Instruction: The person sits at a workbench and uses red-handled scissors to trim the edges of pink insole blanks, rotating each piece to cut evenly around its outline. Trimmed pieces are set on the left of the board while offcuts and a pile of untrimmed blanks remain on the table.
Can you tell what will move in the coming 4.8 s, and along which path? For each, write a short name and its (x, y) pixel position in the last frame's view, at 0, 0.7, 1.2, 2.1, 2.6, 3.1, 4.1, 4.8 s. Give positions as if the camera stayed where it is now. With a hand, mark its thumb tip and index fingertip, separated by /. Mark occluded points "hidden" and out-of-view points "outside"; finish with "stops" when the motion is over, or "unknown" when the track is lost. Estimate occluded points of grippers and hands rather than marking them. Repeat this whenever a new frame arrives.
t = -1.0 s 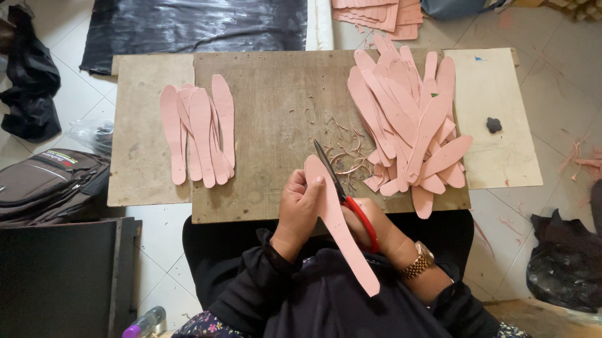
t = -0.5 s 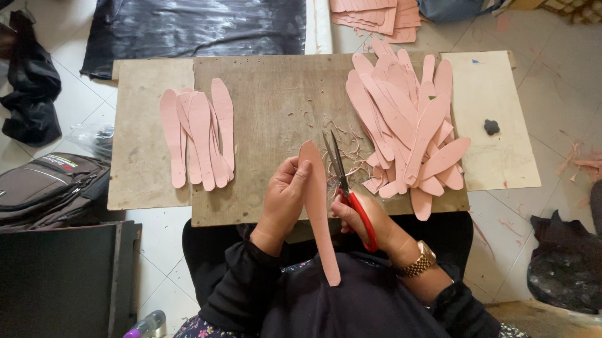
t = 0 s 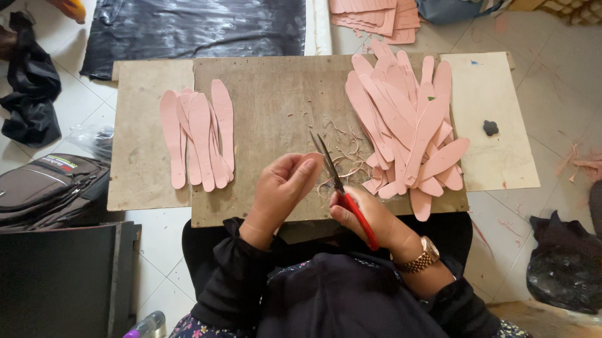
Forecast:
red-handled scissors: (341, 193) (342, 200) (342, 199) (344, 203) (346, 201) (366, 177) (337, 206) (338, 207)
pink insole blank: (303, 186) (307, 208) (309, 207) (310, 210) (314, 207) (284, 182) (268, 134) (269, 137)
left hand: (309, 162)/(314, 160) (316, 182)/(322, 178) (318, 181)/(324, 177) (320, 186)/(324, 183) (324, 191)/(326, 186) (330, 200)/(300, 145) (307, 174)/(309, 170) (308, 175)/(312, 174)
right hand: (330, 211)/(335, 208) (335, 216)/(333, 216) (336, 214)/(336, 217) (341, 213)/(343, 222) (343, 210)/(344, 221) (346, 192)/(341, 190) (327, 223)/(323, 220) (331, 220)/(325, 221)

